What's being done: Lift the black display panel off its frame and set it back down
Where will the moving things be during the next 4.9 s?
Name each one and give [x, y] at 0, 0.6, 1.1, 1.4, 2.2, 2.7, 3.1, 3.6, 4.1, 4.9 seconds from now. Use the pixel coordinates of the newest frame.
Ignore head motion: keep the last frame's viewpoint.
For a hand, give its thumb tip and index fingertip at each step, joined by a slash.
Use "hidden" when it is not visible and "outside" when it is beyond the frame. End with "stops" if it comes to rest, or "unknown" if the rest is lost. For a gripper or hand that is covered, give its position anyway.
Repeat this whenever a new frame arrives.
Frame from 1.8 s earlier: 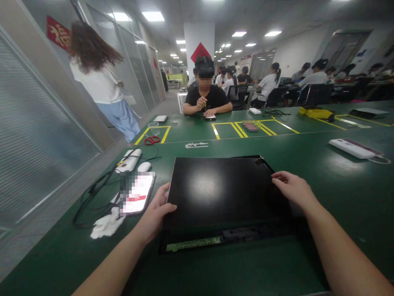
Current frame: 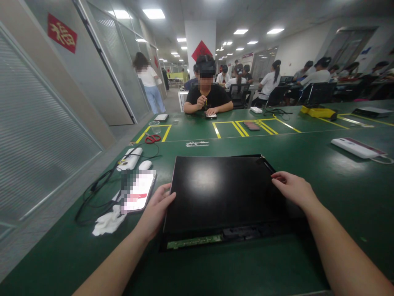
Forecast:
left hand: [179, 193]/[177, 185] [179, 197]/[177, 190] [178, 199]/[178, 194] [176, 200]/[177, 194] [179, 203]/[179, 191] [175, 200]/[172, 190] [172, 200]/[178, 192] [174, 197]/[172, 186] [181, 192]/[176, 184] [181, 198]/[179, 185]

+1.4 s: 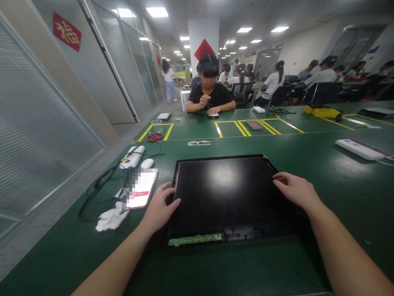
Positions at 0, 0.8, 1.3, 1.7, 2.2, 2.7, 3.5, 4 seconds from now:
left hand: [178, 198]/[178, 192] [180, 201]/[181, 189] [176, 198]/[173, 188] [173, 198]/[180, 191] [176, 195]/[174, 184] [183, 190]/[178, 182] [182, 196]/[181, 183] [182, 194]/[180, 181]

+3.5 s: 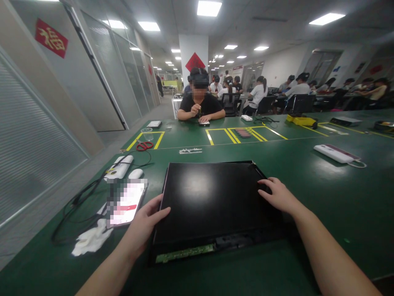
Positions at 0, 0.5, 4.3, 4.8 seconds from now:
left hand: [173, 208]/[172, 194] [173, 206]/[171, 192] [180, 218]/[185, 218] [181, 217]/[184, 217]

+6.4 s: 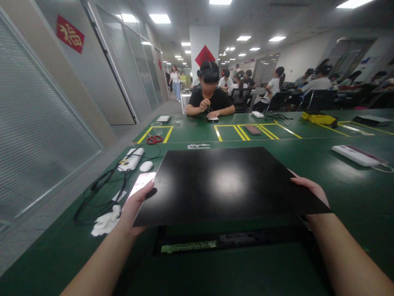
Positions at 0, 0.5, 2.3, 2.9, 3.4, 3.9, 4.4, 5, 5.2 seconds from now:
black display panel: [222, 181] [212, 189] [212, 192] [218, 193] [219, 194] stops
left hand: [158, 183]/[164, 175] [154, 186]/[157, 172] [159, 186]/[161, 176] [170, 189]/[171, 179] [173, 187]/[175, 178] [175, 187]/[176, 178] stops
right hand: [290, 179]/[281, 168] [275, 183]/[269, 178] [278, 180]/[276, 178] [282, 179]/[282, 178] [283, 181]/[282, 181] [283, 181]/[283, 183] [282, 181]/[281, 185] [278, 185]/[279, 189] [277, 185]/[279, 189]

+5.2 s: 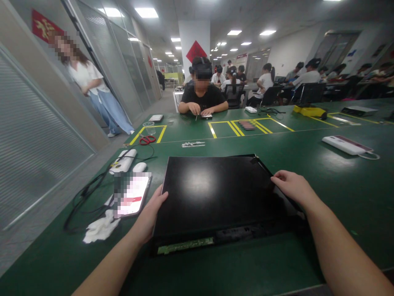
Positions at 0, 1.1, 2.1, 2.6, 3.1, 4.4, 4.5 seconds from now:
left hand: [170, 189]/[171, 180] [172, 193]/[170, 183] [175, 195]/[171, 187] [174, 195]/[172, 183] [175, 195]/[173, 181] [175, 200]/[174, 190] [176, 201]/[175, 192]

